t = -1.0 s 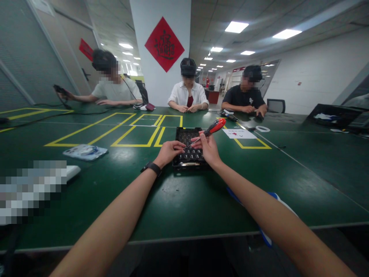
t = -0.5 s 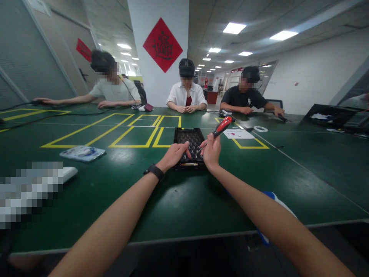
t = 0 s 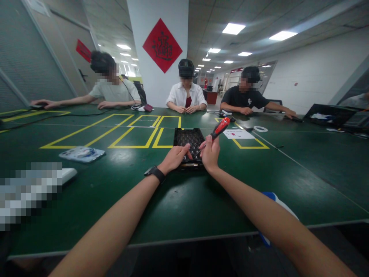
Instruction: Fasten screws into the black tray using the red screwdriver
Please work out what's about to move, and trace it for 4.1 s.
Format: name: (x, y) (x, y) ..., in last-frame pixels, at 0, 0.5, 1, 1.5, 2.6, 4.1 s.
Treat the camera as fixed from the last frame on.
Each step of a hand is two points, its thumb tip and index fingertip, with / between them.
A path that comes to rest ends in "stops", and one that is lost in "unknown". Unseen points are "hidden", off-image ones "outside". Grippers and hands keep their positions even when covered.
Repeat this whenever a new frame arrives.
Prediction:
red and black screwdriver: (215, 134) (213, 135) (216, 134) (219, 135) (229, 142) (209, 133)
left hand: (189, 145)/(192, 159) (191, 146)/(193, 159) (191, 146)/(192, 160) (190, 146)/(192, 159) (173, 150)/(174, 144) (187, 146)/(188, 155)
right hand: (210, 137)/(206, 139) (209, 138)/(206, 139) (212, 136)/(208, 139) (216, 135)/(211, 138) (232, 138)/(227, 140) (205, 136)/(203, 136)

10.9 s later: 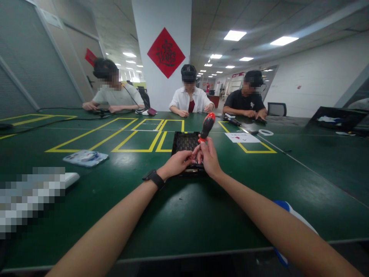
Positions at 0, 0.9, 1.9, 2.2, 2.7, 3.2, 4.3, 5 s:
red and black screwdriver: (204, 135) (205, 136) (207, 136) (207, 136) (206, 135) (208, 136) (214, 141) (206, 145)
left hand: (194, 161)/(193, 162) (196, 161)/(194, 162) (195, 160)/(196, 162) (197, 162)/(194, 161) (197, 163)/(194, 162) (196, 163)/(193, 162) (190, 153)/(195, 146) (186, 150)/(189, 147)

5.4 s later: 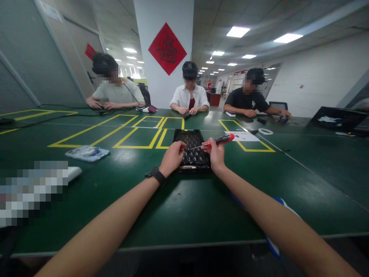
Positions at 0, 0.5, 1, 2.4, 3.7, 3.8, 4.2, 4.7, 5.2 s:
red and black screwdriver: (216, 142) (217, 142) (217, 141) (212, 142) (209, 138) (209, 137) (212, 137) (213, 136) (204, 133)
left hand: (184, 152)/(186, 147) (186, 154)/(188, 152) (185, 153)/(190, 152) (192, 159)/(192, 153) (194, 151)/(194, 164) (194, 150)/(194, 164) (194, 150)/(194, 159) (199, 163)/(196, 160) (197, 157)/(198, 160)
right hand: (211, 138)/(207, 142) (214, 138)/(210, 140) (215, 137)/(210, 141) (201, 142)/(197, 145) (202, 143)/(201, 147) (202, 143)/(202, 147) (205, 142)/(204, 145) (206, 141)/(204, 145) (201, 142)/(195, 143)

